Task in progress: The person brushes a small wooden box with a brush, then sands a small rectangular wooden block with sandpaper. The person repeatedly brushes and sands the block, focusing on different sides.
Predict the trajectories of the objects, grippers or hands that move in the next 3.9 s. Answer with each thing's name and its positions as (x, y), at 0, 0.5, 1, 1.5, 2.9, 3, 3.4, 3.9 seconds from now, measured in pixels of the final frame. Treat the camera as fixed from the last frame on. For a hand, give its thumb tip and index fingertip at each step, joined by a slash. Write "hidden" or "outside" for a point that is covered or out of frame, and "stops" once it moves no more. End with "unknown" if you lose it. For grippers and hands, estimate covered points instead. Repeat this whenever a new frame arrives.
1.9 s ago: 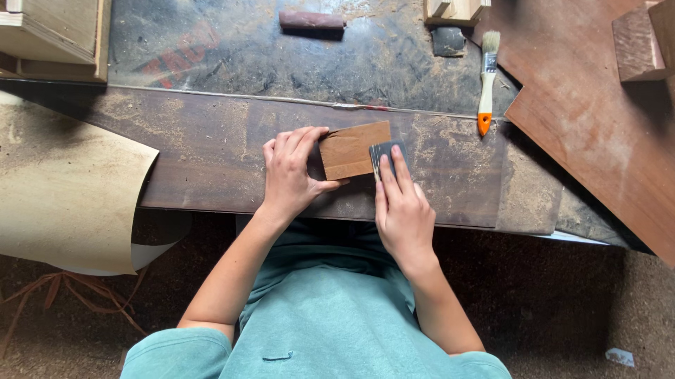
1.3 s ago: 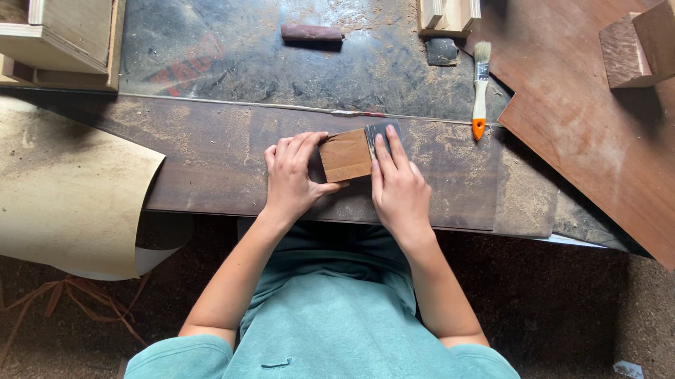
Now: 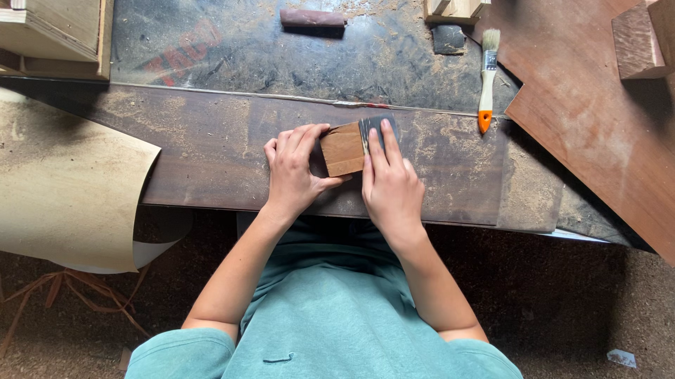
small rectangular wooden block: (352, 147) (349, 148) (359, 142) (360, 142) (358, 144) (341, 155) (361, 147) (366, 147)
dark gray sandpaper pad: (380, 131) (367, 129) (360, 156) (348, 163) (364, 156) (360, 140) (364, 171) (348, 167)
left hand: (343, 183)/(326, 129) (345, 182)/(328, 128) (344, 185)/(326, 130) (348, 179)/(301, 109) (347, 187)/(325, 131) stops
right hand: (367, 160)/(371, 134) (357, 156)/(360, 129) (349, 184)/(351, 156) (342, 194)/(342, 165) (354, 182)/(357, 155) (350, 167)/(354, 141) (357, 198)/(359, 171) (339, 198)/(341, 170)

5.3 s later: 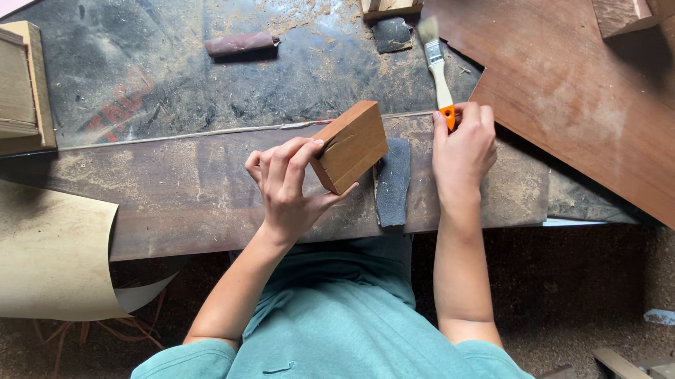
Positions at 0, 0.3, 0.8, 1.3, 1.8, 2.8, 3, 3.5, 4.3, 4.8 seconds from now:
small rectangular wooden block: (349, 146) (340, 149) (325, 145) (321, 147) (324, 145) (329, 140) (323, 146) (323, 151) (335, 146) (342, 144)
dark gray sandpaper pad: (392, 182) (392, 182) (392, 182) (392, 182) (392, 182) (392, 182) (392, 182) (392, 182) (392, 182) (412, 172)
paintbrush with orange-tipped handle: (438, 73) (450, 82) (353, 199) (399, 169) (423, 158) (346, 182) (389, 145) (358, 158) (454, 124) (440, 122)
left hand: (355, 183)/(317, 144) (352, 184)/(305, 141) (343, 182)/(284, 139) (343, 178)/(285, 141) (344, 180)/(284, 142) (341, 181)/(283, 143) (341, 181)/(284, 143) (340, 183)/(285, 142) (342, 188)/(290, 146) (345, 193)/(297, 146)
right hand: (439, 114)/(459, 114) (458, 111)/(467, 115) (393, 215)/(393, 212) (429, 190)/(428, 190) (444, 175)/(441, 179) (382, 194)/(383, 191) (408, 162)/(409, 163) (383, 174)/(384, 174) (448, 153)/(458, 157) (392, 185)/(420, 166)

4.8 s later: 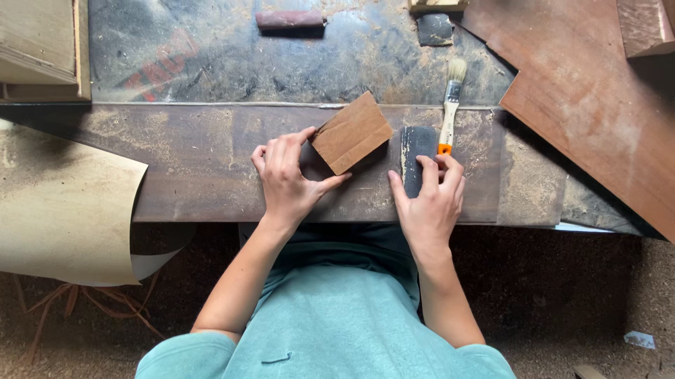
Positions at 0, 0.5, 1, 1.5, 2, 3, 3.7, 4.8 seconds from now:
dark gray sandpaper pad: (418, 158) (372, 165) (381, 127) (378, 105) (311, 122) (357, 107) (350, 116) (314, 141)
right hand: (394, 177)/(421, 161) (384, 181)/(402, 144) (373, 169)/(382, 132) (368, 173)/(367, 129) (356, 192)/(347, 148) (379, 174)/(375, 133) (377, 178)/(370, 136) (360, 189)/(343, 153)

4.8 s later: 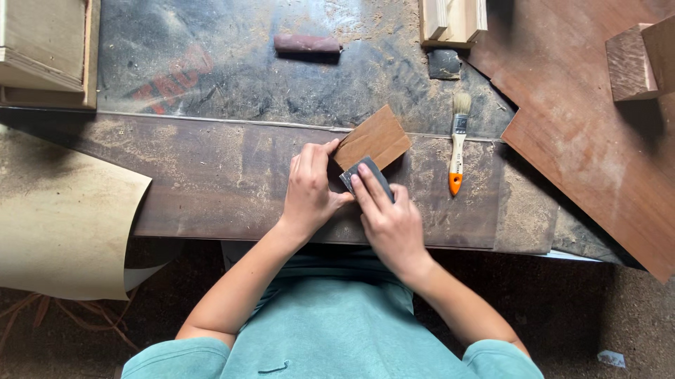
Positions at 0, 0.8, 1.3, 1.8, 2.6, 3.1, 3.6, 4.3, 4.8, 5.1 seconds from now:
small rectangular wooden block: (372, 142) (368, 148) (379, 141) (380, 135) (365, 155) (374, 147) (355, 152) stops
dark gray sandpaper pad: (365, 178) (403, 149) (356, 154) (353, 142) (385, 121) (380, 168) (394, 187) (384, 137) (383, 132) (381, 140)
left hand: (358, 193)/(335, 139) (357, 195)/(334, 145) (359, 190)/(324, 132) (358, 188)/(315, 128) (362, 199)/(320, 132) (365, 200)/(325, 128) (328, 189)/(326, 126) (347, 186)/(332, 128) stops
right hand: (373, 204)/(360, 170) (394, 186)/(391, 147) (359, 188)/(346, 153) (355, 172)/(343, 138) (380, 152)/(371, 122) (370, 186)/(376, 161) (399, 162)/(412, 172) (388, 116)/(404, 132) (386, 116)/(405, 125) (384, 121)/(402, 133)

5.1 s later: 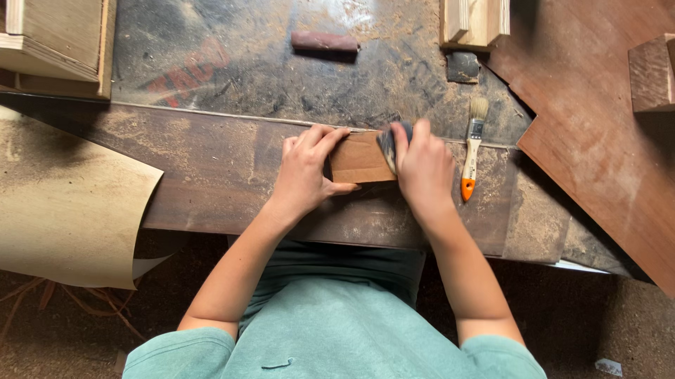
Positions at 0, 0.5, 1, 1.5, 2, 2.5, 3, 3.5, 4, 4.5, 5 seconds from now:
small rectangular wooden block: (362, 157) (365, 160) (369, 168) (368, 175) (363, 166) (370, 182) (369, 186) (368, 186) (370, 182) stops
dark gray sandpaper pad: (392, 145) (390, 179) (409, 172) (396, 214) (378, 178) (382, 215) (385, 167) (385, 167) (383, 207) (382, 213) (382, 159)
left hand: (354, 191)/(345, 131) (353, 193)/(347, 132) (355, 195)/(360, 134) (352, 228)/(346, 138) (359, 214)/(346, 131) (361, 228)/(354, 145) (360, 229)/(355, 147) (358, 229)/(354, 147) (360, 227)/(354, 145) stops
right hand: (396, 127)/(414, 139) (391, 164)/(412, 172) (413, 144)/(419, 156) (397, 189)/(409, 202) (380, 160)/(399, 168) (388, 190)/(401, 202) (395, 150)/(406, 161) (391, 147)/(406, 158) (386, 191)/(404, 200) (384, 193)/(401, 202) (389, 135)/(404, 147)

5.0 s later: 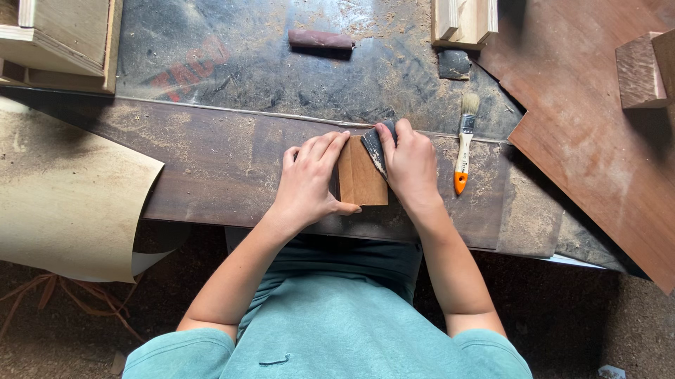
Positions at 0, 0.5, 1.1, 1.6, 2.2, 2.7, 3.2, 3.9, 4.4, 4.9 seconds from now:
dark gray sandpaper pad: (376, 149) (375, 171) (374, 196) (371, 195) (378, 188) (383, 175) (415, 191) stops
paintbrush with orange-tipped handle: (465, 143) (465, 143) (465, 143) (465, 143) (465, 143) (465, 143) (465, 143) (456, 152) (438, 185) (412, 183)
left hand: (356, 215)/(344, 132) (353, 215)/(343, 132) (356, 217)/(345, 135) (354, 217)/(344, 135) (356, 216)/(345, 134) (356, 218)/(347, 136) (370, 208)/(344, 131) (363, 210)/(340, 128) stops
right hand: (381, 125)/(397, 137) (378, 149)/(395, 159) (376, 177)/(394, 187) (374, 174)/(391, 184) (378, 167)/(395, 176) (392, 154)/(403, 167) (434, 159)/(456, 146) (461, 177)/(459, 167) (447, 196)/(448, 189) (423, 194)/(423, 186)

